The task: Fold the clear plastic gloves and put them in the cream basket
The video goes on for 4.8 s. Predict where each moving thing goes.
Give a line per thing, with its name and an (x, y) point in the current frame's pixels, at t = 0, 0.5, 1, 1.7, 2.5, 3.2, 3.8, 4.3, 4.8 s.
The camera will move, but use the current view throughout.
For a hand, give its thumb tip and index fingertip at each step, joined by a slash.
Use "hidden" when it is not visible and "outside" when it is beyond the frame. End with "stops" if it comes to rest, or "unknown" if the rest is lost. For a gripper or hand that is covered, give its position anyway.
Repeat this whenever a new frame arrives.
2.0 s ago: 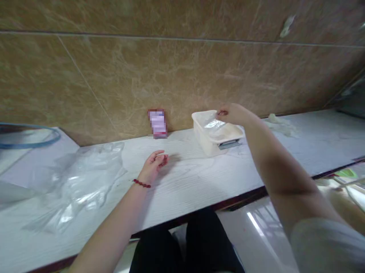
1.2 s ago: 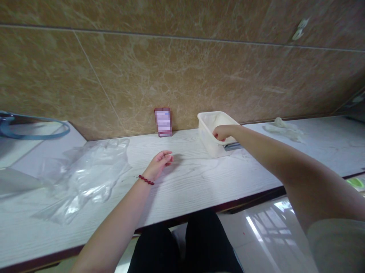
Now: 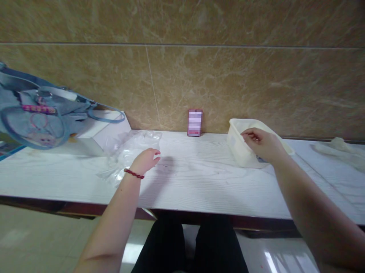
clear plastic glove: hidden hidden hidden (128, 160) (112, 163) (191, 152) (196, 149) (196, 152) (194, 147)
left hand: (160, 158)/(161, 155) (130, 172)/(130, 163) (121, 180)/(120, 169) (113, 166)/(110, 168) (107, 158)/(104, 162) (187, 144)/(187, 147) (190, 150)/(187, 149) (190, 150)/(190, 145) (186, 147)/(186, 145)
right hand: (245, 137)/(241, 136) (195, 157)/(193, 157) (197, 156)/(196, 156) (197, 156)/(195, 157) (196, 157)/(195, 157) (195, 155)/(197, 147) (209, 144)/(206, 147) (202, 149)/(203, 149) (210, 144)/(207, 148)

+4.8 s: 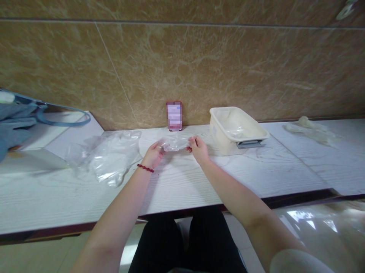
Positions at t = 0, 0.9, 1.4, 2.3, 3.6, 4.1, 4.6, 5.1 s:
clear plastic glove: (175, 143) (159, 145) (169, 155) (176, 146) (176, 156) (174, 117) (177, 149) (177, 168)
left hand: (166, 143)/(166, 142) (146, 136)/(150, 129) (166, 143)/(173, 137) (169, 144)/(167, 146) (179, 170)/(180, 165) (164, 100)/(164, 101) (168, 156)/(170, 153) (165, 187)/(170, 174)
right hand: (190, 137)/(189, 141) (182, 148)/(178, 147) (174, 156)/(173, 152) (186, 141)/(184, 148) (192, 150)/(191, 148) (178, 115)/(177, 105) (189, 151)/(185, 150) (192, 178)/(189, 168)

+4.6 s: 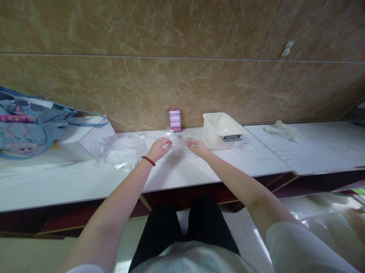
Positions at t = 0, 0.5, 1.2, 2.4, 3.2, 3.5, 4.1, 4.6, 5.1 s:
clear plastic glove: (178, 142) (178, 157) (171, 156) (174, 156) (168, 155) stops
left hand: (172, 147)/(173, 145) (169, 170)/(173, 161) (155, 156)/(151, 149) (155, 153)/(154, 149) (157, 152)/(154, 152) (166, 158)/(161, 148) (163, 156)/(165, 154) (165, 164)/(167, 157) (166, 162)/(164, 164)
right hand: (187, 144)/(184, 143) (190, 165)/(187, 159) (186, 152)/(185, 146) (184, 157)/(182, 150) (170, 156)/(166, 155) (170, 155)/(167, 149) (175, 155)/(171, 158) stops

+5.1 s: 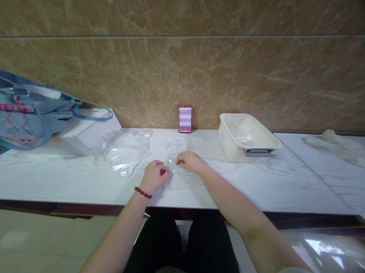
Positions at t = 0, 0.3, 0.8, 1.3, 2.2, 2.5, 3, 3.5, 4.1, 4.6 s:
clear plastic glove: (174, 163) (175, 163) (181, 162) (184, 163) (178, 168) (179, 168) (178, 168) (178, 166) (179, 167) (181, 157)
left hand: (168, 170)/(165, 172) (165, 168)/(164, 172) (165, 178)/(171, 169) (167, 182)/(172, 180) (162, 194)/(172, 185) (163, 190)/(172, 183) (164, 198)/(175, 193) (167, 209)/(178, 192) (166, 197)/(177, 180) (168, 162)/(172, 157)
right hand: (181, 162)/(177, 165) (182, 162)/(177, 165) (196, 155)/(186, 154) (206, 181)/(200, 169) (194, 175)/(190, 173) (197, 175)/(193, 175) (196, 179)/(188, 172) (195, 176)/(188, 172) (195, 167)/(190, 167) (193, 153)/(194, 158)

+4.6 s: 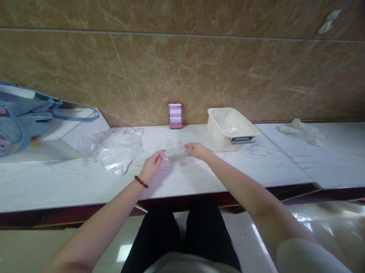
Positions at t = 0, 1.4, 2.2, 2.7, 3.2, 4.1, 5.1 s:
left hand: (162, 156)/(166, 151) (155, 151)/(151, 145) (161, 153)/(162, 151) (167, 157)/(169, 149) (168, 158)/(169, 150) (174, 164)/(176, 152) (167, 140)/(173, 136)
right hand: (185, 146)/(186, 151) (181, 147)/(184, 148) (183, 147)/(184, 145) (183, 148)/(183, 148) (171, 150)/(172, 144) (186, 161)/(182, 155) (183, 138)/(179, 141)

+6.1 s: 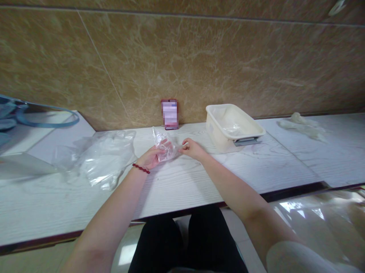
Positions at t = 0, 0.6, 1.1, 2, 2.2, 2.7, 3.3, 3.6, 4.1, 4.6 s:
clear plastic glove: (166, 148) (169, 146) (171, 149) (173, 151) (173, 152) (173, 150) (170, 143) (171, 143) (171, 144) (175, 145)
left hand: (166, 151)/(169, 140) (163, 152)/(169, 140) (163, 148)/(169, 143) (161, 151)/(162, 146) (163, 148)/(161, 151) (171, 156)/(166, 149) (168, 150)/(163, 142) (169, 152)/(165, 143) (171, 151)/(168, 141) (173, 155)/(171, 145)
right hand: (179, 151)/(183, 145) (185, 137)/(174, 147) (178, 149)/(175, 145) (183, 150)/(186, 147) (183, 150)/(188, 149) (182, 140)/(181, 139) (179, 145)/(183, 144) (182, 141)/(183, 145) (179, 144)/(182, 143) (183, 141)/(184, 142)

